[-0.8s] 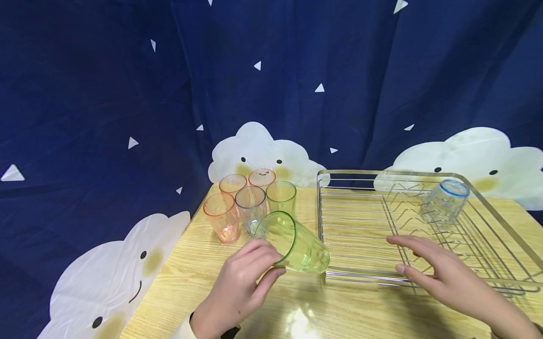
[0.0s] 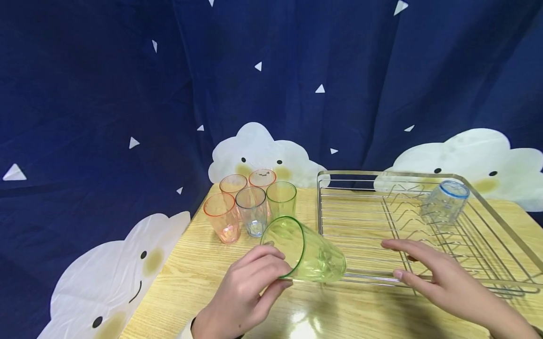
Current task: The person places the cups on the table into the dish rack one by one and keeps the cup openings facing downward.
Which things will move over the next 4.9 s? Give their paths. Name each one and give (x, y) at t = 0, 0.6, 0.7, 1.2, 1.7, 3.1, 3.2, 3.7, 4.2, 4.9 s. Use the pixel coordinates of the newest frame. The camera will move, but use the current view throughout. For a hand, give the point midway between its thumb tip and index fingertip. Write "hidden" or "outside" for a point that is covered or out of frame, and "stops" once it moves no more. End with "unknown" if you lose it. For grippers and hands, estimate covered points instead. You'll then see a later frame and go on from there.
green transparent cup: (305, 252) (321, 270) (321, 272) (332, 276) (337, 278) (346, 267) (346, 267) (359, 259) (372, 243) (383, 224)
left hand: (296, 278) (301, 297) (303, 300) (311, 300) (312, 300) (313, 285) (314, 286) (308, 276) (304, 273) (300, 273)
right hand: (389, 258) (381, 271) (379, 274) (365, 285) (363, 286) (368, 272) (370, 272) (385, 263) (400, 250) (413, 230)

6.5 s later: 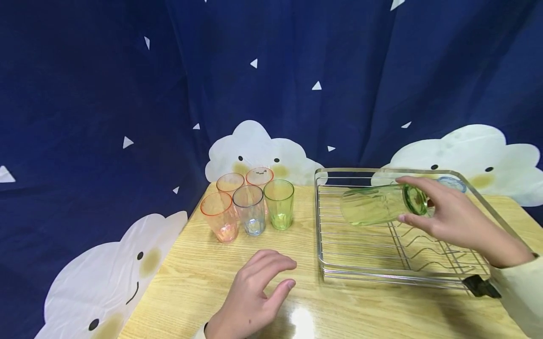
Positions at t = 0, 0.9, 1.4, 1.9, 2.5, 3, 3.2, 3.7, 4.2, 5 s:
green transparent cup: (384, 203) (384, 195) (386, 189) (391, 184) (388, 182) (378, 185) (375, 185) stops
right hand: (399, 199) (394, 186) (395, 179) (399, 172) (394, 169) (385, 171) (382, 172) stops

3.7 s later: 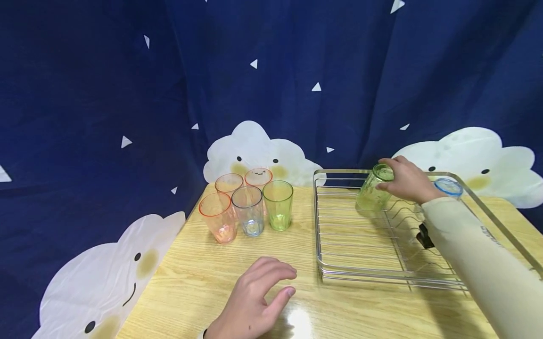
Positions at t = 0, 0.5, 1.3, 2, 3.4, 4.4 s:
left hand: (298, 282) (295, 282) (295, 284) (296, 283) (288, 277) (259, 247)
right hand: (379, 174) (378, 177) (380, 176) (397, 173) (399, 217) (377, 248)

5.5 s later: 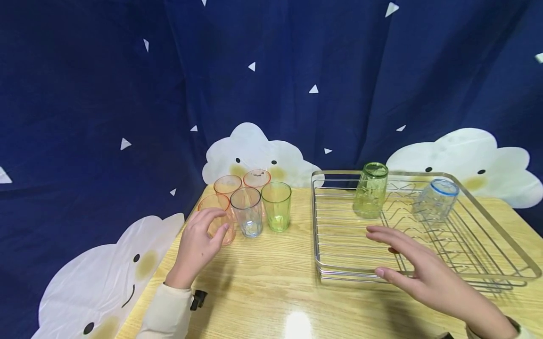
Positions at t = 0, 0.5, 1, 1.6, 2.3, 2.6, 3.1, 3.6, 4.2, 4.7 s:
orange transparent cup: (217, 218) (217, 218) (217, 218) (217, 220) (215, 221) (214, 222) (213, 223) (215, 230) (214, 234) (223, 230)
left hand: (229, 219) (227, 220) (225, 216) (225, 219) (225, 224) (222, 226) (221, 227) (222, 234) (222, 236) (227, 236)

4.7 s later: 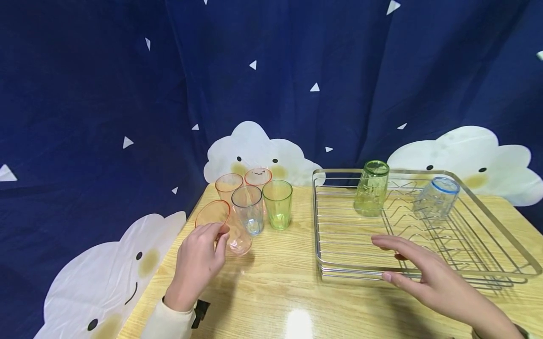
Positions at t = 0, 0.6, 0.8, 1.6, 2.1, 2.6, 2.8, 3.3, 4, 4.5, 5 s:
orange transparent cup: (225, 228) (235, 220) (240, 219) (266, 232) (289, 244) (307, 254) (315, 258) (323, 266) (323, 267) (328, 265) (334, 258)
left hand: (229, 234) (237, 234) (241, 234) (264, 255) (279, 268) (295, 280) (300, 284) (309, 291) (307, 292) (307, 290) (308, 281)
right hand: (378, 257) (377, 257) (379, 257) (377, 254) (375, 256) (364, 263) (361, 269) (352, 278) (349, 279) (355, 276) (362, 265)

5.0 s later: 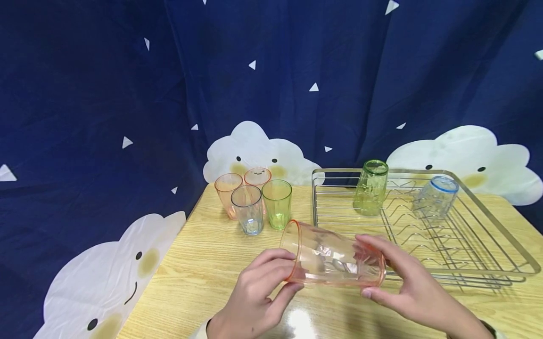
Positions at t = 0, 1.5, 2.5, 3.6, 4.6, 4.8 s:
orange transparent cup: (333, 257) (361, 235) (373, 225) (368, 211) (370, 200) (366, 198)
left hand: (306, 280) (290, 261) (292, 265) (292, 268) stops
right hand: (361, 264) (392, 237) (402, 222) (379, 202) (376, 187) (372, 185)

